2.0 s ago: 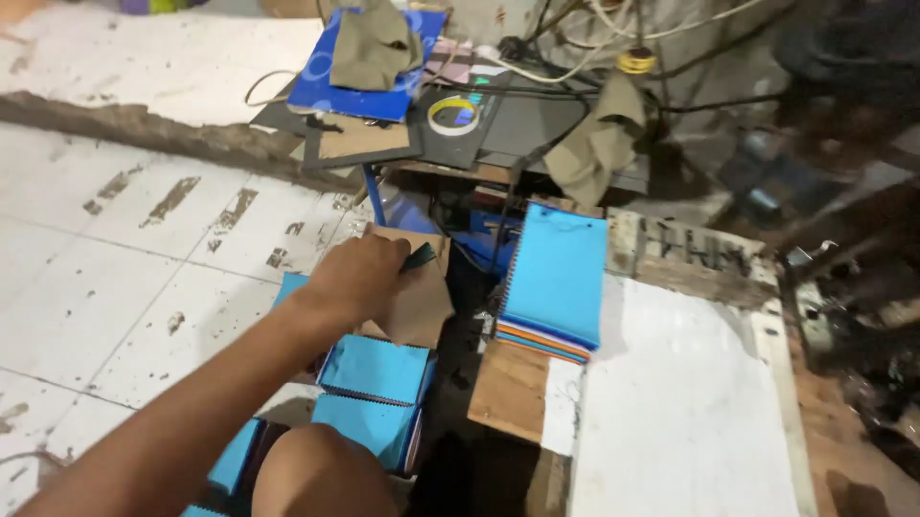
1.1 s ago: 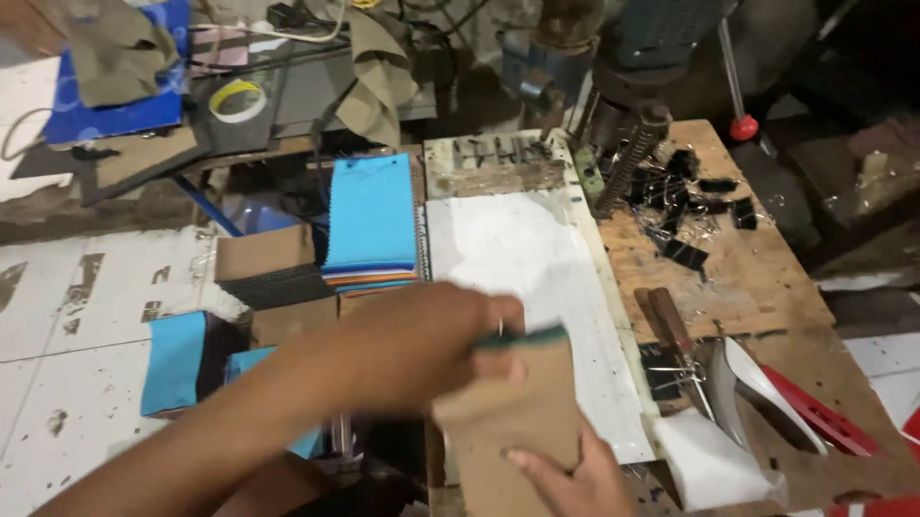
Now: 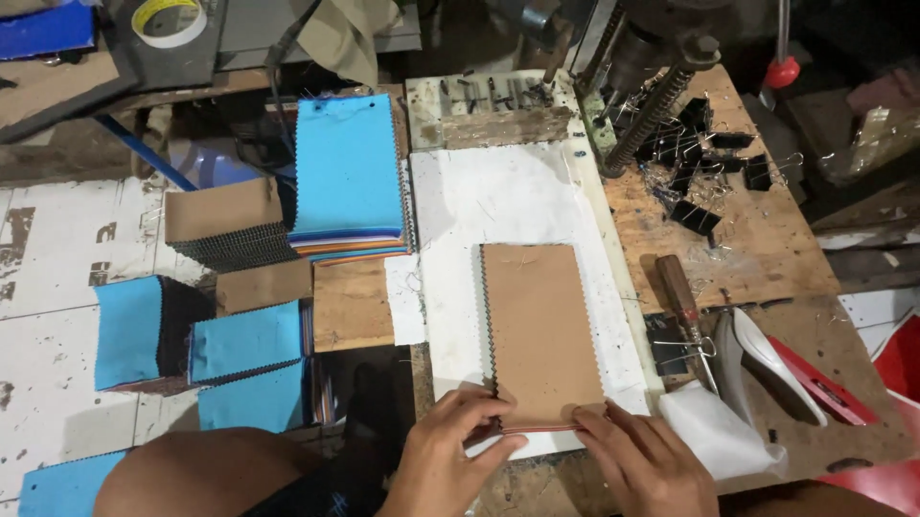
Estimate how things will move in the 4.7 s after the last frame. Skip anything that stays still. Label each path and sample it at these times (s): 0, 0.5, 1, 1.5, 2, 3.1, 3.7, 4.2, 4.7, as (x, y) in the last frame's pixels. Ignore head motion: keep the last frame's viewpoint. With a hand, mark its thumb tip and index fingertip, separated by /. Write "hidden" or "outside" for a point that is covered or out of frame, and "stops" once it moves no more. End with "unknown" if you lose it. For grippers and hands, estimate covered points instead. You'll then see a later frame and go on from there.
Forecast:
tan-topped fabric swatch bundle: (539, 336) (537, 336) (547, 339) (556, 341) (537, 348) (531, 321) (542, 336) (537, 306) (527, 295)
white and grey stapler: (759, 366) (759, 366) (759, 366) (770, 317) (516, 326) (499, 327) (584, 304) (759, 328) (755, 365)
left hand: (519, 439)/(511, 412) (532, 459)/(525, 421) (549, 468)/(545, 427) (472, 284)/(470, 261) (463, 312)/(465, 299) (459, 310)/(466, 311) (460, 306)/(460, 292) (456, 274)/(482, 251) (500, 404)/(505, 372)
right hand: (580, 431)/(578, 409) (593, 428)/(583, 399) (722, 357)/(728, 325) (760, 308)/(788, 274) (513, 341)/(502, 304) (496, 341)/(485, 298) (607, 282)/(606, 250) (755, 329)/(759, 301) (585, 391)/(576, 358)

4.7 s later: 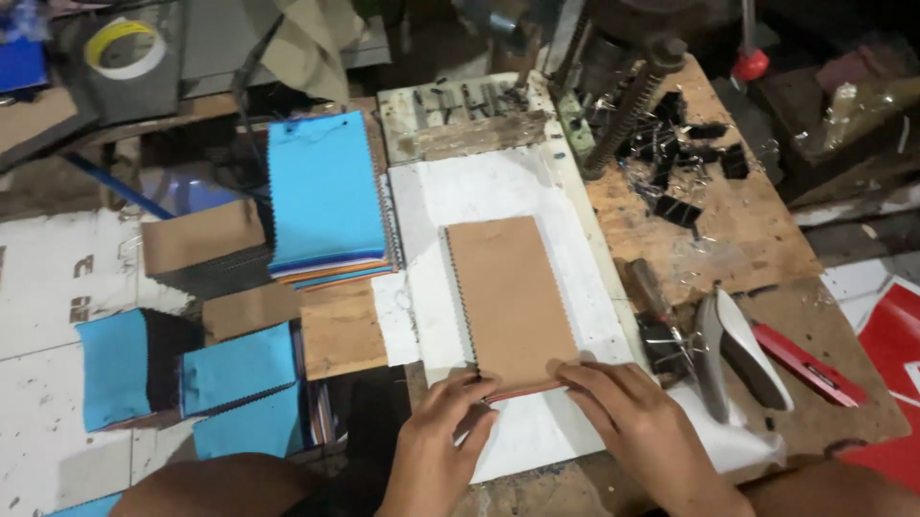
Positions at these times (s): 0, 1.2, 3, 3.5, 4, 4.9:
tan-topped fabric swatch bundle: (510, 306) (514, 306) (520, 284) (520, 284) (520, 284) hidden
blue-topped fabric swatch bundle: (239, 369) (239, 369) (264, 357) (260, 358) (180, 381) (547, 315)
left hand: (492, 418)/(495, 386) (495, 408)/(496, 392) (195, 375)/(182, 373) (205, 366)/(204, 356) (102, 410)/(116, 365) (542, 243)/(527, 238)

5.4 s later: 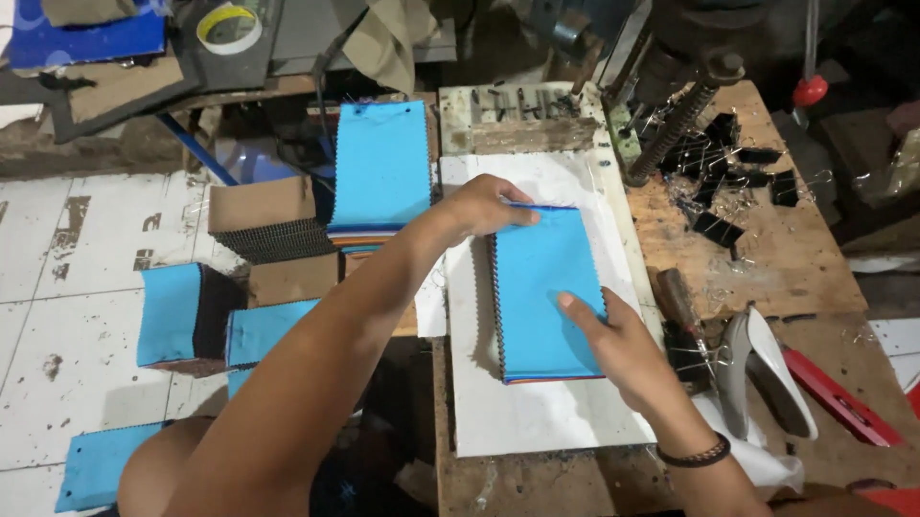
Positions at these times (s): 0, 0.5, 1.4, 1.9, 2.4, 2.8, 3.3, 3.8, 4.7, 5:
left hand: (536, 216)/(527, 200) (528, 217)/(525, 200) (526, 218)/(523, 201) (527, 218)/(523, 204) (515, 234)/(510, 199) (489, 403)/(483, 391) (503, 414)/(508, 390) (505, 412)/(512, 383) (501, 411)/(507, 385) (495, 402)/(486, 385)
right hand: (562, 294)/(597, 292) (561, 292)/(602, 293) (581, 315)/(591, 316) (579, 316)/(586, 321) (602, 333)/(606, 304) (550, 390)/(547, 354) (566, 384)/(551, 353) (551, 387)/(552, 356) (553, 382)/(552, 359) (588, 395)/(577, 357)

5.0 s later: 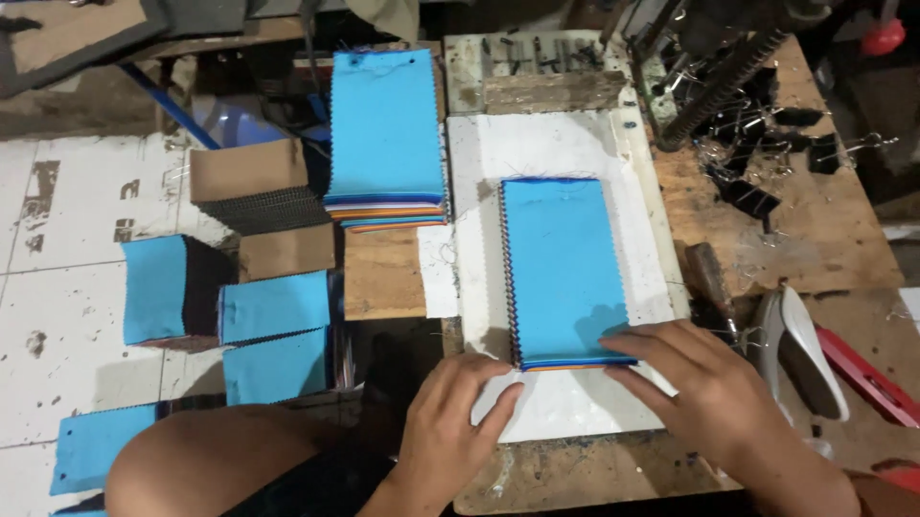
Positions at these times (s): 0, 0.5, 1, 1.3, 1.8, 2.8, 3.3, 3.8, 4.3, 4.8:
left hand: (515, 389)/(505, 371) (533, 367)/(528, 347) (531, 366)/(526, 348) (536, 370)/(529, 358) (529, 361)/(529, 351) (530, 361)/(527, 368) (536, 367)/(529, 360) (535, 354)/(525, 356) (528, 351)/(525, 349) (527, 357)/(525, 353)
right hand: (614, 381)/(604, 340) (653, 381)/(648, 360) (645, 370)/(644, 346) (644, 372)/(642, 346) (644, 367)/(644, 345) (645, 364)/(642, 341) (644, 362)/(641, 339) (638, 362)/(643, 342) (636, 360)/(643, 353) (642, 371)/(642, 360)

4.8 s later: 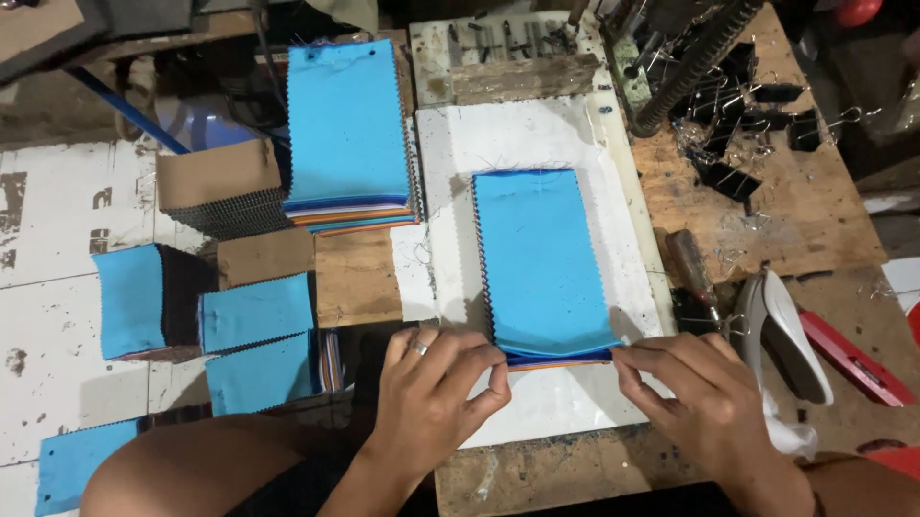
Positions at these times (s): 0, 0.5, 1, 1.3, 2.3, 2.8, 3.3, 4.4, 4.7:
left hand: (500, 360)/(496, 357) (503, 388)/(504, 370) (506, 375)/(502, 359) (508, 377)/(504, 352) (511, 385)/(503, 348) (493, 332)/(458, 270) (503, 228)/(454, 197) (506, 394)/(507, 378) (518, 381)/(511, 359)
right hand: (620, 367)/(619, 356) (601, 389)/(601, 348) (599, 380)/(600, 342) (603, 377)/(598, 338) (586, 376)/(604, 349) (612, 316)/(618, 278) (628, 198)/(599, 182) (573, 354)/(557, 325) (573, 341)/(558, 317)

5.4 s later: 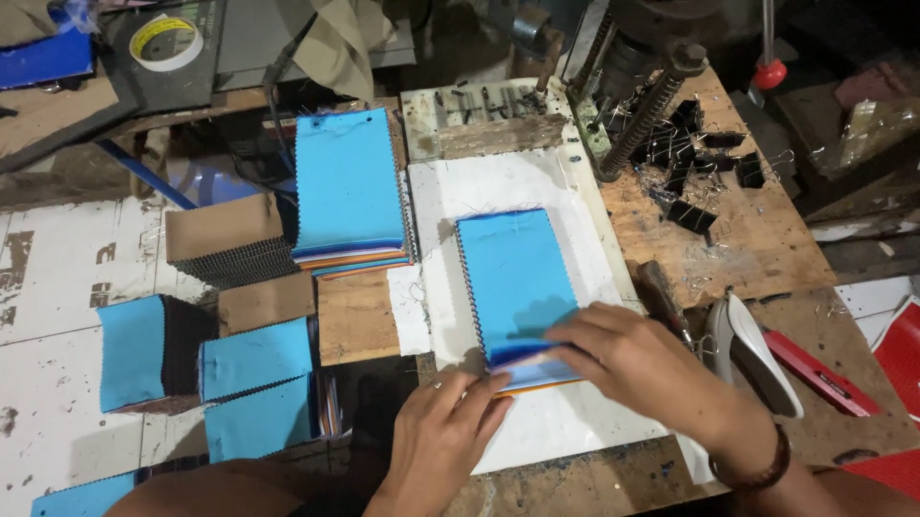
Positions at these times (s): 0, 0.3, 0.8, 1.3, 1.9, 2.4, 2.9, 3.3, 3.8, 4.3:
black binder clip: (671, 347) (671, 347) (671, 347) (671, 347) (671, 347) (655, 368) (518, 431) (514, 435) (507, 429) (514, 409)
left hand: (508, 398)/(501, 377) (502, 396)/(503, 374) (507, 385)/(493, 363) (494, 395)/(491, 385) (484, 358)/(484, 437) (507, 379)/(502, 405) (523, 412)/(509, 390) (516, 407)/(509, 387) (507, 372)/(491, 408) (507, 377)/(495, 403)
right hand: (555, 356)/(538, 331) (537, 275)/(526, 244) (530, 385)/(524, 353) (537, 373)/(531, 346) (534, 403)/(525, 362) (686, 362)/(715, 395) (549, 434)/(554, 441) (537, 442)/(537, 474) (531, 449)/(527, 477) (538, 428)/(532, 464)

